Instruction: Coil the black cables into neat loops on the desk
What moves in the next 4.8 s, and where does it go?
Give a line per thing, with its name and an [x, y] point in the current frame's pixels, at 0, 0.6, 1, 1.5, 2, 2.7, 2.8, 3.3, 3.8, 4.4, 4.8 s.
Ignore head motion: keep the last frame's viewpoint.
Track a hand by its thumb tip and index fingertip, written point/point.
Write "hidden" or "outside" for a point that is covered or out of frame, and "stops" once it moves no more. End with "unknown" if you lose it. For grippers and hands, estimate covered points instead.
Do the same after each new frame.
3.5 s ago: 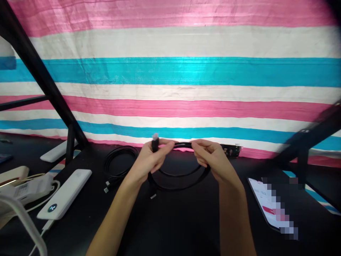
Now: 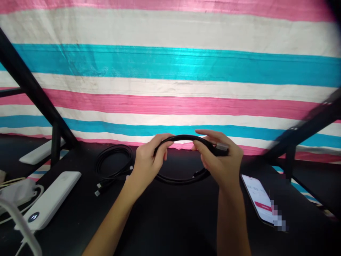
black cable with metal plugs: [182, 159] [184, 138] [182, 134] [168, 145] [167, 156] [164, 157] [163, 159] [170, 163] stops
left hand: [169, 142]/[177, 137] [169, 135]/[167, 146] [169, 137]/[169, 142] [157, 148]/[154, 143] [156, 157]/[150, 150] [163, 173]/[164, 168] [160, 161]/[160, 158] [134, 152]/[124, 144] [113, 135]/[107, 129] [151, 134]/[147, 121] [140, 127]/[132, 124]
right hand: [194, 139]/[196, 130] [214, 126]/[207, 139] [205, 128]/[201, 135] [180, 150]/[179, 144] [177, 160]/[179, 155] [168, 175]/[163, 168] [168, 172]/[164, 164] [172, 159]/[168, 154] [174, 161]/[169, 155] [174, 147]/[151, 144] [181, 152]/[165, 153]

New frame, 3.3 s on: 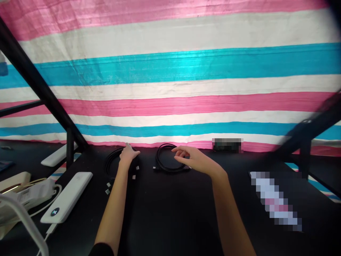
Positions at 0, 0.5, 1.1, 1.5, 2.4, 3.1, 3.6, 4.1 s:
black cable with metal plugs: [120, 163] [123, 157] [164, 167] [171, 158] [196, 152] [177, 175] [175, 173] [164, 162]
left hand: [140, 152]/[130, 145] [120, 137]/[114, 131] [152, 134]/[148, 122] [141, 127]/[135, 125] [170, 147]/[161, 118] [163, 145]/[172, 137] [157, 140]/[158, 138] [148, 131]/[150, 129]
right hand: [175, 157]/[171, 153] [177, 159]/[173, 154] [174, 145]/[153, 143] [181, 149]/[167, 151] [182, 147]/[177, 128] [189, 140]/[180, 158] [190, 140]/[178, 142] [189, 144]/[182, 156]

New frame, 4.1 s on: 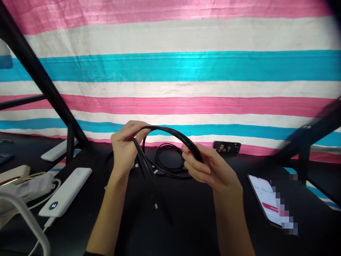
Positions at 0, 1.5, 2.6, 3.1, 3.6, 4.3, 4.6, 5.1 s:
black cable with metal plugs: [166, 156] [171, 148] [175, 146] [190, 144] [190, 145] [193, 160] [206, 160] [215, 174]
left hand: [150, 128]/[152, 127] [139, 128]/[136, 133] [120, 127]/[121, 129] [99, 135]/[94, 143] [40, 129]/[68, 139] [126, 130]/[125, 140] [172, 147]/[175, 138] [181, 156]/[180, 160]
right hand: [190, 143]/[182, 154] [211, 128]/[201, 139] [227, 124]/[215, 133] [296, 131]/[274, 131] outside/[325, 150] [283, 127]/[278, 134] [280, 122]/[261, 129] [340, 135]/outside

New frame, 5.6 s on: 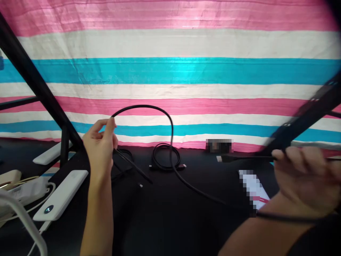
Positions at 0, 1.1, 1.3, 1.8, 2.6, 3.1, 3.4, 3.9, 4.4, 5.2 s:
black cable with metal plugs: [172, 153] [175, 151] [174, 154] [171, 151] [171, 171] [164, 161] [170, 158] [162, 134] [163, 144] [163, 146]
left hand: [116, 119]/[117, 127] [156, 137]/[161, 138] [157, 135]/[162, 142] [150, 128]/[153, 131] [153, 144]/[149, 123] [149, 146]/[158, 127] [162, 149]/[164, 135] [139, 130]/[120, 146] [140, 124]/[133, 143] [156, 131]/[142, 143]
right hand: [319, 149]/[298, 162] [217, 133]/[210, 128] [201, 134]/[191, 128] [184, 138]/[178, 135] [175, 156]/[165, 142] [162, 165]/[158, 141] [180, 150]/[175, 134] [187, 131]/[182, 138] [186, 129]/[188, 141] [193, 126]/[183, 127]

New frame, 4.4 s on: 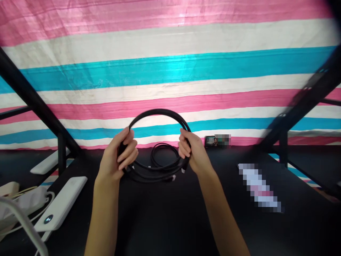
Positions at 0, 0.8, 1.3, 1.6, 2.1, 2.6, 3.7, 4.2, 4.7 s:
black cable with metal plugs: [157, 145] [158, 147] [159, 151] [161, 152] [166, 154] [167, 155] [161, 131] [176, 126] [169, 145]
left hand: [131, 127]/[126, 147] [149, 133]/[136, 145] [142, 125]/[145, 139] [149, 130]/[150, 131] [155, 135]/[157, 128] [156, 135]/[157, 143] [137, 129]/[139, 152] [163, 133]/[164, 145] [152, 132]/[151, 126]
right hand: [179, 128]/[182, 140] [187, 124]/[178, 126] [178, 128]/[176, 122] [176, 133]/[169, 124] [176, 132]/[172, 128] [177, 134]/[174, 133] [182, 132]/[186, 145] [194, 129]/[199, 142] [181, 131]/[187, 140]

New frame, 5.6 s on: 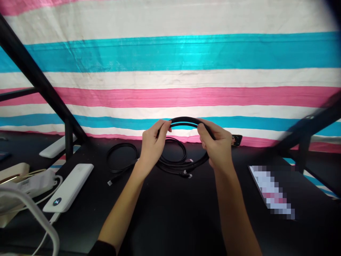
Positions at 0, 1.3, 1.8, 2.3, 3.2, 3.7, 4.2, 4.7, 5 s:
black cable with metal plugs: [182, 145] [173, 148] [173, 143] [174, 160] [180, 133] [185, 129] [177, 133] [174, 144] [174, 150]
left hand: [169, 122]/[171, 133] [163, 146]/[161, 151] [161, 143]/[155, 150] [170, 128]/[169, 144] [164, 122]/[155, 133] [174, 140]/[173, 147] [167, 140]/[163, 143] [167, 148]/[165, 151] [164, 155]/[160, 158]

